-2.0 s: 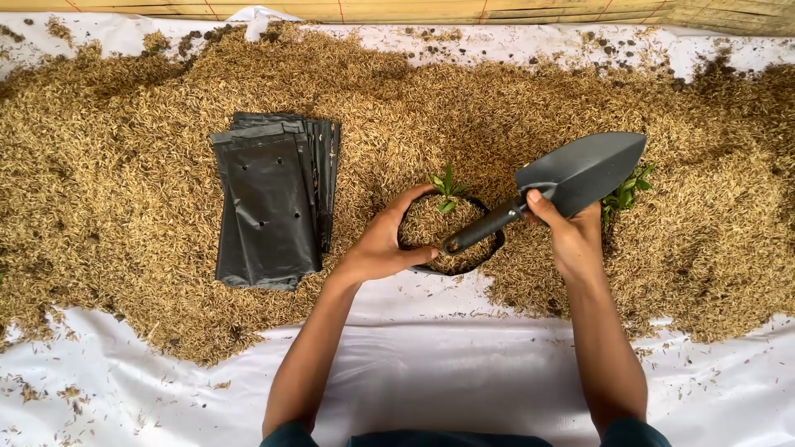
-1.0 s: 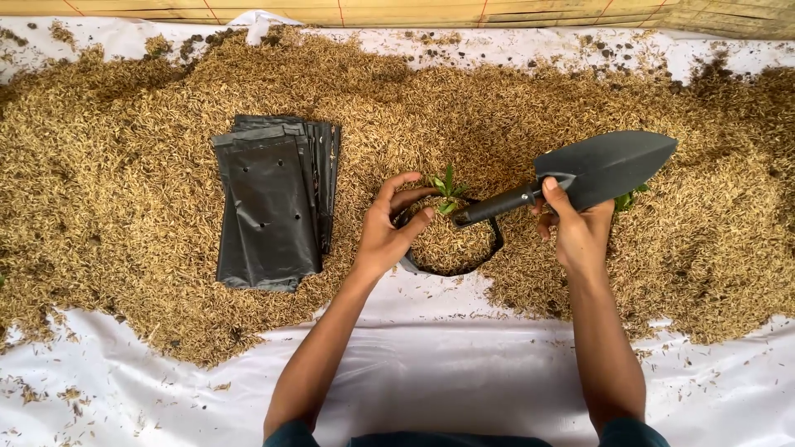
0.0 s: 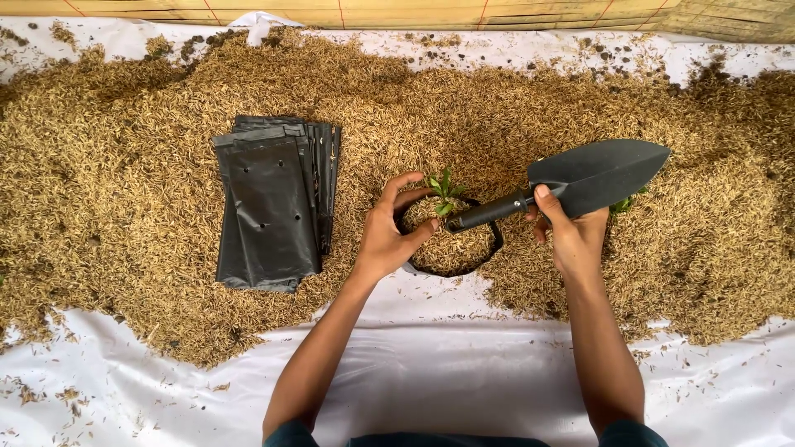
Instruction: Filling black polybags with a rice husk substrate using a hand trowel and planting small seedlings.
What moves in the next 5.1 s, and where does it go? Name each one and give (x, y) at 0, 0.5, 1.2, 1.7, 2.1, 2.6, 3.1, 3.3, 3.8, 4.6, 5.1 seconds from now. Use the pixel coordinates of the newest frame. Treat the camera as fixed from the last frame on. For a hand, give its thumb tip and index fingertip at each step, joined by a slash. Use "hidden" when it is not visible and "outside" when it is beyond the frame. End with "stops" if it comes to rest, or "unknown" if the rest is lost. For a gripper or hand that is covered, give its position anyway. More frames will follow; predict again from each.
dark hand trowel: (573, 185) (567, 191) (603, 182) (606, 182) (591, 181) (587, 185) (576, 190) (576, 191) (576, 189) (556, 122) (528, 132)
left hand: (437, 224)/(423, 172) (429, 229)/(420, 168) (426, 223)/(420, 171) (437, 221)/(427, 180) (437, 215)/(428, 183) (443, 221)/(433, 186) (440, 230)/(433, 185) (438, 237)/(432, 186) (443, 231)/(447, 204) (444, 237)/(447, 221) (434, 232)/(448, 221)
right hand: (544, 187)/(544, 181) (538, 193)/(537, 187) (569, 186)/(571, 182) (572, 186)/(571, 180) (561, 180)/(559, 180) (557, 180)/(552, 185) (545, 186)/(544, 197) (544, 191)/(543, 200) (552, 202)/(555, 179) (583, 122)/(577, 111) (544, 125)/(546, 126)

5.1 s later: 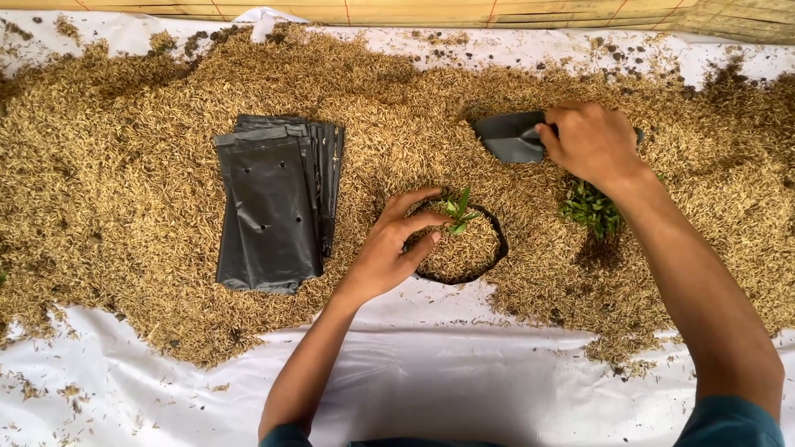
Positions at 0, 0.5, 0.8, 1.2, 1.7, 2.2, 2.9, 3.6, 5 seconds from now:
dark hand trowel: (534, 137) (540, 133) (550, 165) (517, 190) (549, 200) (602, 186) (587, 201) (582, 206) (601, 208)
left hand: (434, 239)/(449, 228) (439, 241)/(453, 228) (438, 242)/(454, 228) (441, 246)/(448, 234) (432, 239)/(442, 227) (427, 239)/(443, 224) (440, 243)/(440, 223) (414, 230)/(431, 210) (438, 247)/(440, 204)
right hand: (551, 129)/(553, 131) (560, 132)/(558, 137) (568, 160)/(564, 159) (532, 179)/(550, 177) (576, 221)/(569, 216) (564, 192)/(569, 187) (550, 206)/(552, 195) (549, 215)/(549, 195) (562, 214)/(565, 199)

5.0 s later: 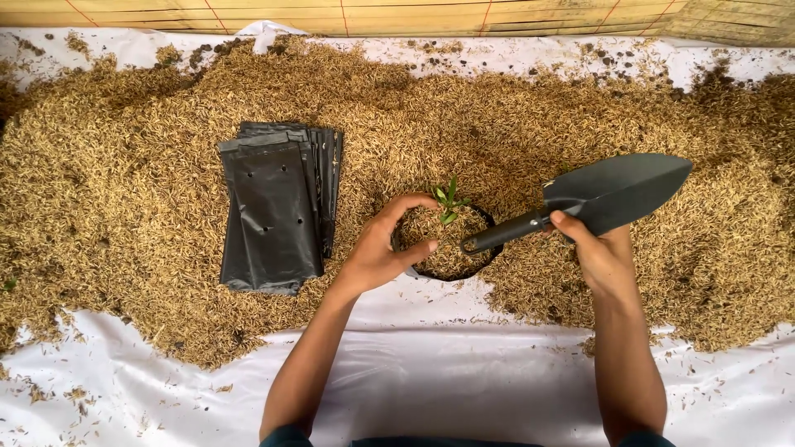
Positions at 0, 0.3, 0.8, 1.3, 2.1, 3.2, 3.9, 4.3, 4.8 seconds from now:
dark hand trowel: (593, 202) (595, 172) (568, 171) (555, 76) (506, 70) (489, 75) (487, 74) (543, 85) (504, 72)
left hand: (436, 243)/(438, 202) (388, 194)/(392, 212) (373, 211)/(406, 189) (450, 283)/(397, 204) (437, 279)/(394, 211) stops
right hand: (556, 209)/(558, 194) (574, 224)/(581, 174) (558, 224)/(569, 165) (573, 98)/(586, 68) (530, 96)/(521, 85) (517, 95)/(509, 81) (502, 93)/(500, 84) (569, 92)/(559, 73) (527, 81)/(530, 88)

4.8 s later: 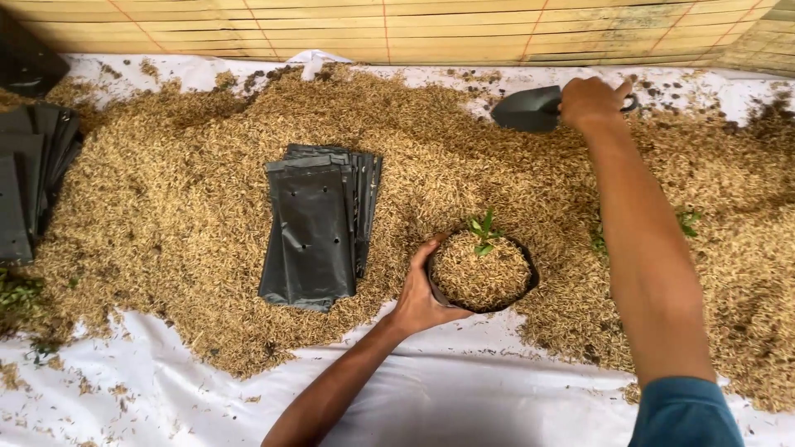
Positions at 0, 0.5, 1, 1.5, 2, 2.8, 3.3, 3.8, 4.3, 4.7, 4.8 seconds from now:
dark hand trowel: (544, 108) (448, 106) (473, 106) (524, 80) (441, 106) (497, 110) (571, 146) (571, 167) (579, 234) (564, 241) (555, 252)
filled black polybag with seedling: (481, 269) (477, 271) (477, 271) (479, 270) (481, 272) (480, 269) (480, 273) (482, 274) (480, 273) (476, 270) (462, 259)
left hand: (473, 312)/(431, 243) (475, 311)/(435, 241) (474, 314)/(430, 240) (471, 315)/(431, 243) (476, 312)/(432, 240) (475, 313)/(437, 238) (472, 318)/(432, 241) (485, 322)/(432, 238) (478, 315)/(431, 241) (479, 314)/(426, 235) (471, 306)/(407, 221)
right hand: (568, 118)/(571, 125) (461, 120)/(459, 116) (497, 123)/(494, 109) (543, 88)/(543, 87) (459, 114)/(448, 117) (511, 115)/(504, 116) (626, 158)/(598, 129) (600, 183)/(606, 173) (599, 271)/(590, 275) (568, 285)/(566, 267) (559, 298)/(558, 281)

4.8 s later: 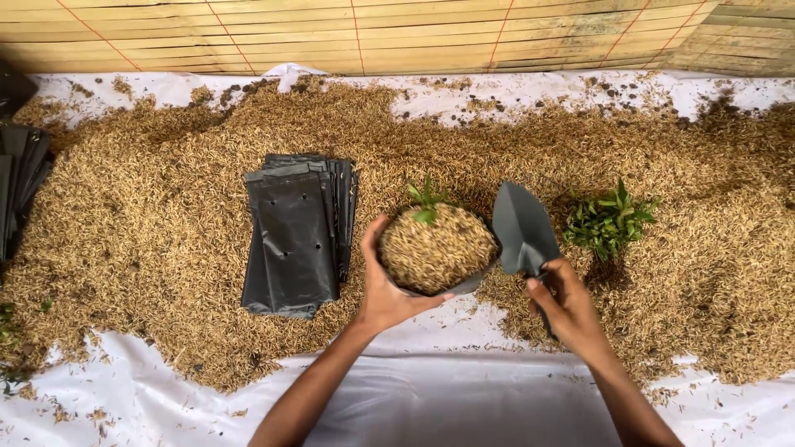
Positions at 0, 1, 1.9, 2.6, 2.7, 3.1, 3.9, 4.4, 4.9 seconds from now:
dark hand trowel: (528, 243) (485, 315) (514, 117) (372, 100) (373, 102) (412, 109) (425, 113) (428, 108) (443, 102)
filled black polybag with seedling: (436, 250) (400, 24) (395, 25) (388, 26) (385, 26) (378, 39) (383, 61) (390, 60) (390, 59)
left hand: (449, 297)/(383, 218) (410, 56)/outside (401, 58)/outside (398, 55)/outside (396, 56)/outside (387, 69)/(343, 7) (385, 90)/(351, 29) (390, 96)/(349, 33) (389, 103)/(351, 62)
right hand: (534, 287)/(533, 271) (494, 342)/(501, 338) (545, 140)/(553, 114) (401, 120)/(374, 101) (400, 118)/(374, 100) (456, 122)/(413, 107) (482, 122)/(432, 107) (473, 121)/(432, 104) (461, 111)/(456, 105)

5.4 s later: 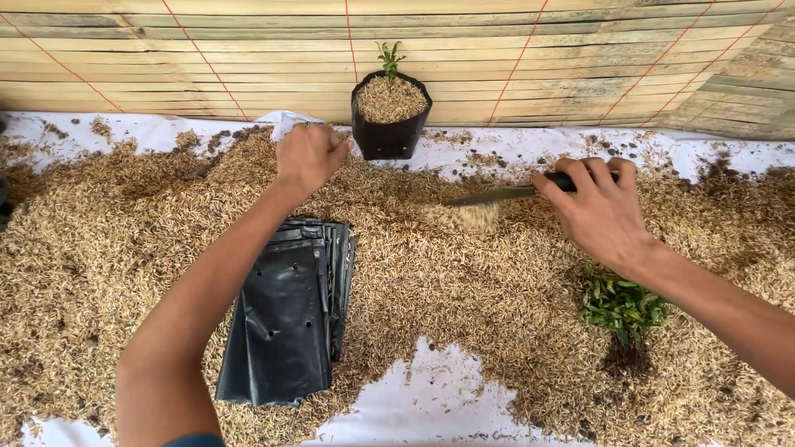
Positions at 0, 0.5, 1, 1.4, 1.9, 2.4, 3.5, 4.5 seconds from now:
dark hand trowel: (507, 192) (545, 198) (568, 242) (530, 289) (530, 286) (531, 267) (502, 276) (474, 286)
empty black polybag: (281, 322) (281, 322) (280, 300) (282, 322) outside (471, 398) (454, 380) (443, 387)
left hand: (345, 151)/(335, 162) (335, 254)/(329, 249) (308, 398)/(308, 336) (302, 394)/(310, 377) (433, 424)/(395, 423) (460, 373)/(430, 367) (443, 378)/(448, 374) (454, 346)/(449, 353)
right hand: (552, 193)/(542, 184) (578, 204)/(585, 187) (610, 275)/(609, 251) (573, 320)/(570, 297) (522, 349)/(519, 285) (500, 361)/(512, 284) (493, 365)/(495, 302) (482, 371)/(477, 306)

